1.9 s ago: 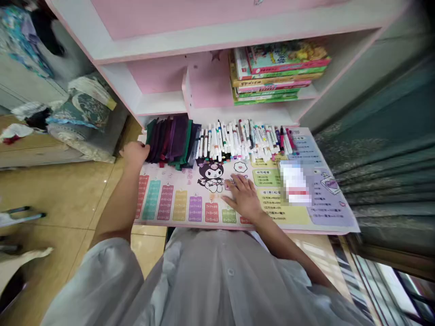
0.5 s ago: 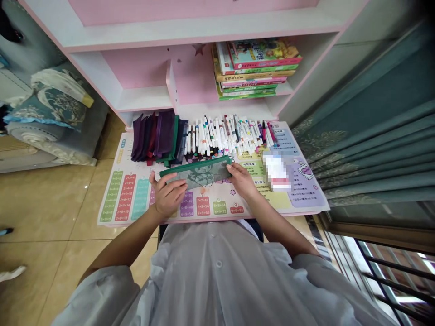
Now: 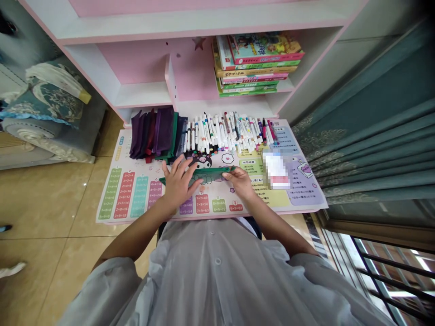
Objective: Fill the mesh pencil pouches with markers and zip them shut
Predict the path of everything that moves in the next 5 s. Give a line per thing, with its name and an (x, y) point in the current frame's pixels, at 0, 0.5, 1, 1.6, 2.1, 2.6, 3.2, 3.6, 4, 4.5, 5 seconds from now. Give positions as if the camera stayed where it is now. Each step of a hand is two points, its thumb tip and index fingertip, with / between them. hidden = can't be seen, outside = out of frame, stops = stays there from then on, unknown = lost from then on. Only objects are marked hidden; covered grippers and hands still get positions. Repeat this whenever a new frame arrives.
green mesh pencil pouch: (198, 175) (196, 180) (191, 179) (189, 179) (189, 179) (190, 179) (199, 180) (203, 179) stops
left hand: (200, 179)/(198, 168) (200, 175)/(202, 179) (227, 181)/(220, 183) (217, 177)/(216, 183) (216, 178)/(214, 183) (212, 177)/(211, 183) (205, 176)/(204, 181) (201, 175)/(200, 180) (199, 175)/(198, 181) (195, 175)/(194, 181) (189, 173)/(188, 181)
right hand: (222, 173)/(225, 174) (224, 179)/(222, 175) (225, 179)/(220, 178) (223, 181)/(219, 181) (222, 182)/(219, 181) (223, 182)/(221, 182) (225, 182)/(225, 181) (227, 182)/(226, 180) stops

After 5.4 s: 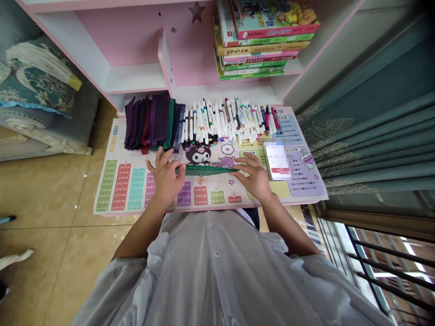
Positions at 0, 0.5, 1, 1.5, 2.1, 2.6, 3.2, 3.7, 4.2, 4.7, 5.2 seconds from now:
green mesh pencil pouch: (201, 170) (202, 170) (202, 171) (202, 171) (203, 172) (202, 171) (202, 183) (207, 173) (204, 172) stops
left hand: (182, 165)/(180, 172) (180, 167)/(178, 173) (174, 168)/(173, 173) (173, 167)/(171, 174) (167, 168)/(165, 173) (168, 169)/(166, 171) (204, 177)/(198, 184) (204, 166)/(202, 175) (197, 164)/(194, 173) stops
right hand: (231, 171)/(230, 170) (231, 171)/(231, 170) (233, 171)/(233, 170) (233, 171)/(233, 170) (234, 170)/(234, 169) (234, 171)/(233, 170) (224, 162)/(222, 157) (208, 179)/(211, 180) (213, 177)/(215, 181) (232, 123)/(234, 125) (228, 118)/(235, 117)

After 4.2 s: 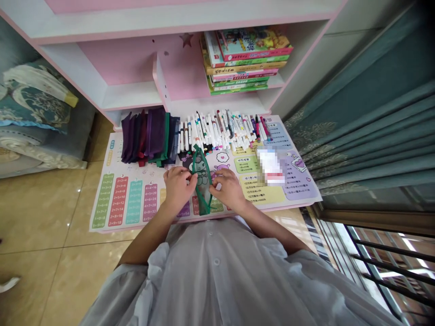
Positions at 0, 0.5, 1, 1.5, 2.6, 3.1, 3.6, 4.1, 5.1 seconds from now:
white marker: hidden hidden hidden (211, 157) (198, 179) hidden hidden hidden hidden
right hand: (211, 186)/(213, 190) (226, 133)/(227, 135) (221, 129)/(228, 127) (215, 170)/(218, 176) (202, 170)/(203, 173) (204, 138)/(208, 135) (206, 138)/(208, 137) (206, 186)/(208, 191) (208, 158)/(206, 160)

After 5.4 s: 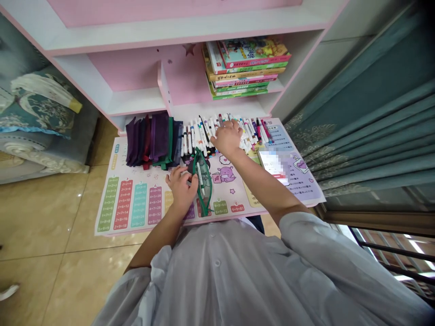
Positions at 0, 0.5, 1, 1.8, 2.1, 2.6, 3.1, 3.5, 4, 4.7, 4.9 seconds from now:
white marker: hidden hidden (207, 160) (201, 175) (200, 174) (200, 172) (199, 173) (199, 173) (199, 173) hidden hidden
white marker: hidden hidden hidden hidden hidden hidden hidden hidden (211, 155) (200, 172) (200, 172)
right hand: (213, 137)/(216, 135) (214, 135)/(216, 132) (214, 170)/(214, 176) (203, 187)/(202, 186) (201, 189)/(202, 186) (202, 182)/(203, 181) (216, 146)/(219, 143) (217, 145)/(219, 145) (218, 167)/(221, 174) (203, 185)/(203, 184) (202, 185)/(202, 183)

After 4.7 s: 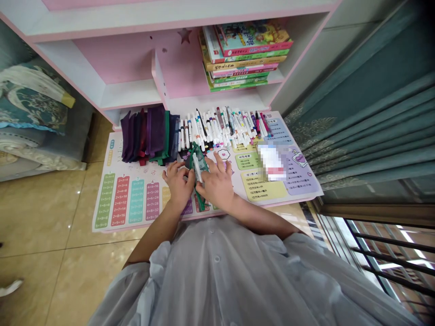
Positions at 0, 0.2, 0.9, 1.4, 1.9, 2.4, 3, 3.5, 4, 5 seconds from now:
white marker: hidden hidden hidden (217, 129) (203, 169) (198, 167) (200, 169) (200, 169) (200, 169) hidden
right hand: (200, 180)/(200, 179) (200, 180)/(200, 178) (216, 133)/(220, 134) (221, 137)/(221, 139) (209, 179)/(211, 184) (200, 181)/(201, 178) (208, 151)/(209, 154) (210, 139)/(215, 137) (214, 137)/(216, 132) (209, 181)/(210, 182)

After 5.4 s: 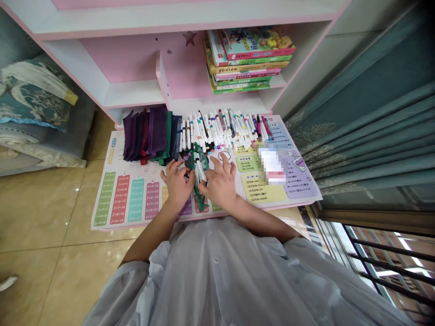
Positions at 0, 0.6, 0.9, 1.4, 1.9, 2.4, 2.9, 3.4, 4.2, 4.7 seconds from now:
white marker: hidden hidden hidden hidden hidden (209, 139) (200, 166) (198, 167) (198, 170) (198, 170)
right hand: (204, 180)/(204, 177) (198, 182)/(197, 176) (196, 179)/(199, 175) (209, 132)/(211, 132) (209, 135)/(212, 132) (214, 156)/(216, 160) (202, 181)/(203, 181) (196, 178)/(199, 179) (198, 137)/(203, 132) (196, 134)/(201, 129)

